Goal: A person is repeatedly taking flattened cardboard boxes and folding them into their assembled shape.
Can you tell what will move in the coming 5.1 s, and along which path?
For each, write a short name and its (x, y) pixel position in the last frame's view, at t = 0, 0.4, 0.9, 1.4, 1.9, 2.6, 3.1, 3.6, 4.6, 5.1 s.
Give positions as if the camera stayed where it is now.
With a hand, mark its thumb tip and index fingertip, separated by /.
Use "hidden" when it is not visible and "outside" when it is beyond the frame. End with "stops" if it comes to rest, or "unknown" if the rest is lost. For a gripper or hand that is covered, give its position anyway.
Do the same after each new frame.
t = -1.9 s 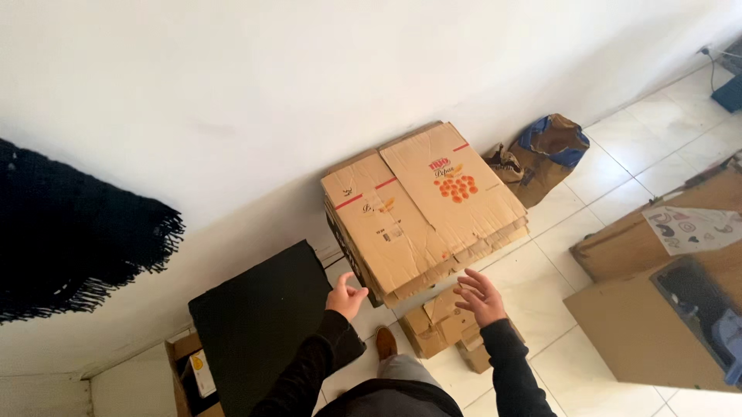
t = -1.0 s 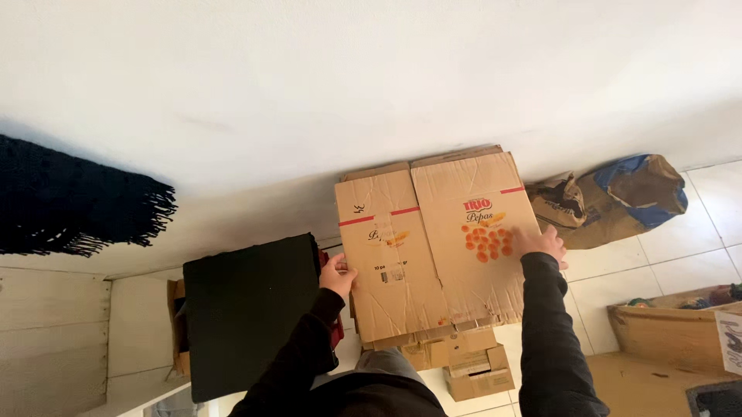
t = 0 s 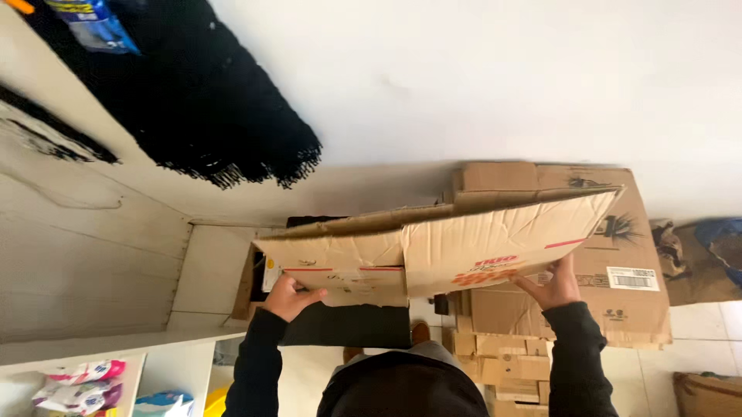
Trio Pepas cardboard box: (435, 249) (341, 271) (341, 280) (334, 284) (341, 274) (340, 279) (342, 285) (342, 280) (344, 287) (343, 291)
left hand: (327, 293)/(319, 268) (253, 335)/(260, 328) (291, 339)/(283, 320) (301, 332)/(287, 305) (293, 312)/(298, 291) (300, 311)/(299, 264) (342, 322)/(331, 275) (342, 321)/(332, 282) (332, 270)/(355, 218) (338, 286)/(349, 259)
right hand: (516, 280)/(560, 247) (420, 279)/(453, 242) (396, 266)/(410, 225) (382, 339)/(360, 298) (364, 355)/(362, 321) (374, 316)/(393, 289) (371, 284)/(385, 267) (351, 246)/(384, 223) (370, 244)/(384, 219) (375, 243)/(389, 219)

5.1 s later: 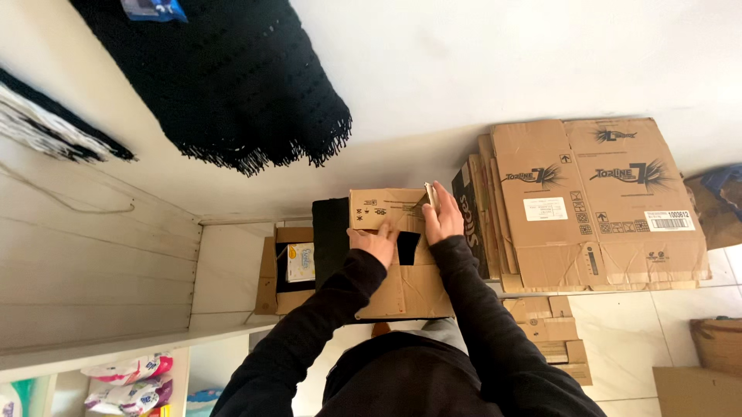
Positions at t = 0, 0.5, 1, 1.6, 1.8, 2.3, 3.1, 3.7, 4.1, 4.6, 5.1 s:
Trio Pepas cardboard box: (400, 255) (399, 253) (400, 256) (406, 246) (396, 226) (393, 244) (395, 253) stops
left hand: (386, 256)/(393, 228) (368, 237)/(369, 229) (370, 244)/(352, 241) (315, 237)/(350, 221) (321, 242)/(352, 233) (349, 261)/(351, 253) (365, 286)/(350, 249) (383, 279)/(358, 253) (397, 285)/(371, 251) (401, 295)/(395, 261) (379, 201)/(369, 220)
right hand: (425, 205)/(434, 181) (416, 219)/(435, 194) (430, 241)/(436, 238) (486, 233)/(459, 213) (464, 249)/(449, 228) (434, 275)/(433, 252) (418, 299)/(423, 282) (400, 278)/(413, 256) (388, 274)/(400, 245) (397, 234)/(423, 208) (413, 227)/(424, 202)

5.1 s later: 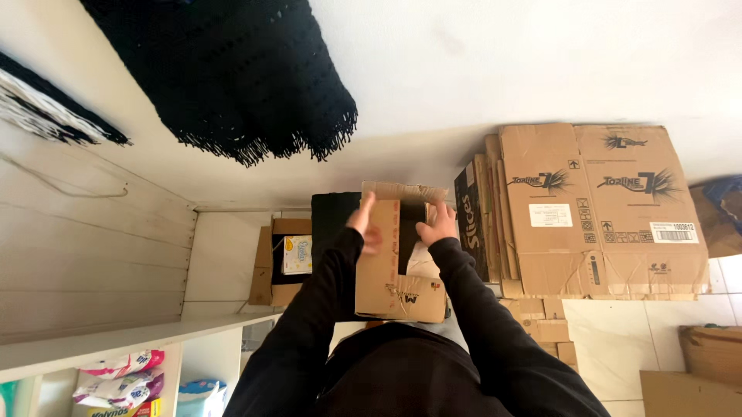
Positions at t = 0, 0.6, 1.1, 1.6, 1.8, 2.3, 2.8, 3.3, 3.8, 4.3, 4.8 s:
Trio Pepas cardboard box: (402, 253) (401, 259) (398, 263) (401, 267) (400, 267) (401, 269) (404, 267) (393, 272) (397, 269) (426, 274) (520, 399)
left hand: (387, 199)/(375, 217) (390, 216)/(365, 194) (385, 231)/(387, 208) (386, 249)/(394, 236) (386, 268)/(361, 224) (389, 294)/(357, 242) (382, 290)/(354, 247) (378, 285)/(352, 261) (339, 271)/(349, 267) (360, 288)/(374, 265) (450, 366)/(459, 345)
right hand: (419, 226)/(430, 201) (427, 225)/(437, 204) (428, 225)/(436, 204) (414, 228)/(437, 207) (417, 244)/(444, 221) (414, 259)/(435, 260) (428, 258)/(442, 247) (417, 275)/(430, 263) (452, 277)/(437, 275) (493, 298)/(477, 289) outside

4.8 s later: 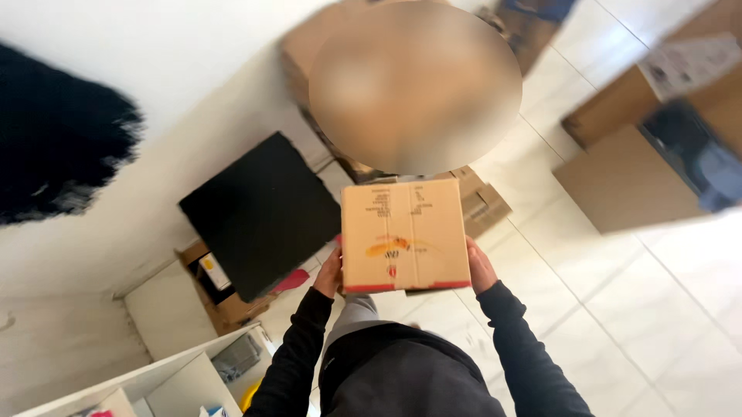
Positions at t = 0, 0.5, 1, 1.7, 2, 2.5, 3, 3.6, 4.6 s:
Trio Pepas cardboard box: (405, 235) (495, 297) (539, 300) (529, 270) (521, 264) (514, 260) (512, 259) (510, 247) (510, 247)
left hand: (343, 250)/(353, 233) (471, 275)/(468, 258) (520, 278)/(529, 249) (517, 242)/(525, 238) (512, 241)/(519, 238) (506, 239)/(512, 233) (508, 237)/(515, 229) (506, 255)/(521, 245) (510, 251)/(515, 224)
right hand: (469, 244)/(454, 228) (569, 325)/(555, 312) (578, 307)/(588, 310) (561, 268)/(566, 270) (549, 266)/(554, 268) (538, 265)/(548, 265) (533, 268)/(544, 269) (545, 294)/(557, 291) (566, 263)/(568, 237)

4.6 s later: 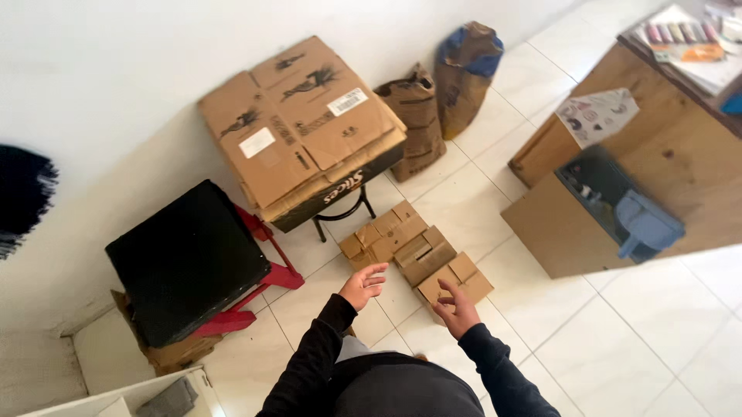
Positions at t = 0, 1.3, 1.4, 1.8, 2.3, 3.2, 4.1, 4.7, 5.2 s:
Topline 7 cardboard box: (296, 118) (306, 128) (306, 130) (308, 131) (262, 118) (127, 232) (142, 229) (92, 239) (88, 242)
left hand: (381, 290)/(388, 263) (253, 166)/(241, 165) (252, 166)/(236, 164) (248, 160)/(236, 169) (197, 164)/(186, 163) (94, 323)/(59, 327) (154, 315)/(119, 302) (47, 277)/(17, 247) (18, 297)/outside
right hand: (432, 302)/(439, 276) (349, 126)/(347, 111) (354, 122)/(354, 108) (350, 102)/(374, 85) (318, 103)/(339, 67) (165, 219)/(167, 163) (177, 243)/(143, 214) (133, 287)/(142, 270) (126, 276)/(155, 269)

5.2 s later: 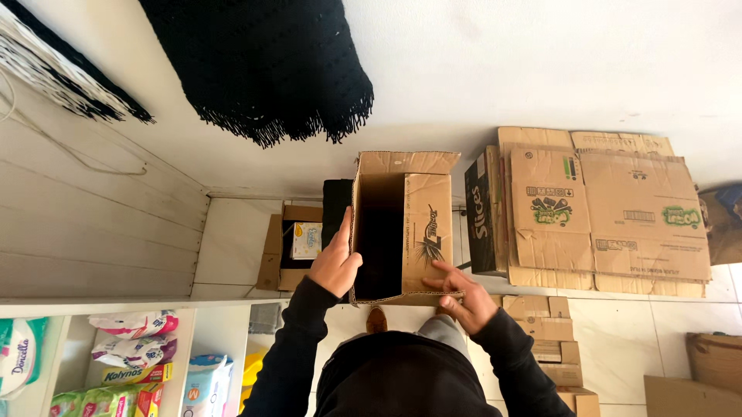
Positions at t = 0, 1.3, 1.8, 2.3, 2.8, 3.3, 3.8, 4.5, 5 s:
left hand: (354, 264)/(348, 205) (406, 283)/(398, 231) (401, 236)/(393, 225) (407, 179)/(401, 148) (393, 180)/(389, 183) (393, 180)/(387, 186) (392, 184)/(387, 189) (394, 233)/(380, 193) (363, 209)/(345, 198)
right hand: (436, 301)/(446, 300) (398, 209)/(427, 189) (411, 208)/(428, 175) (427, 190)/(437, 173) (457, 186)/(456, 178) (461, 187)/(456, 181) (462, 186)/(459, 178) (405, 206)/(440, 175) (432, 218)/(443, 214)

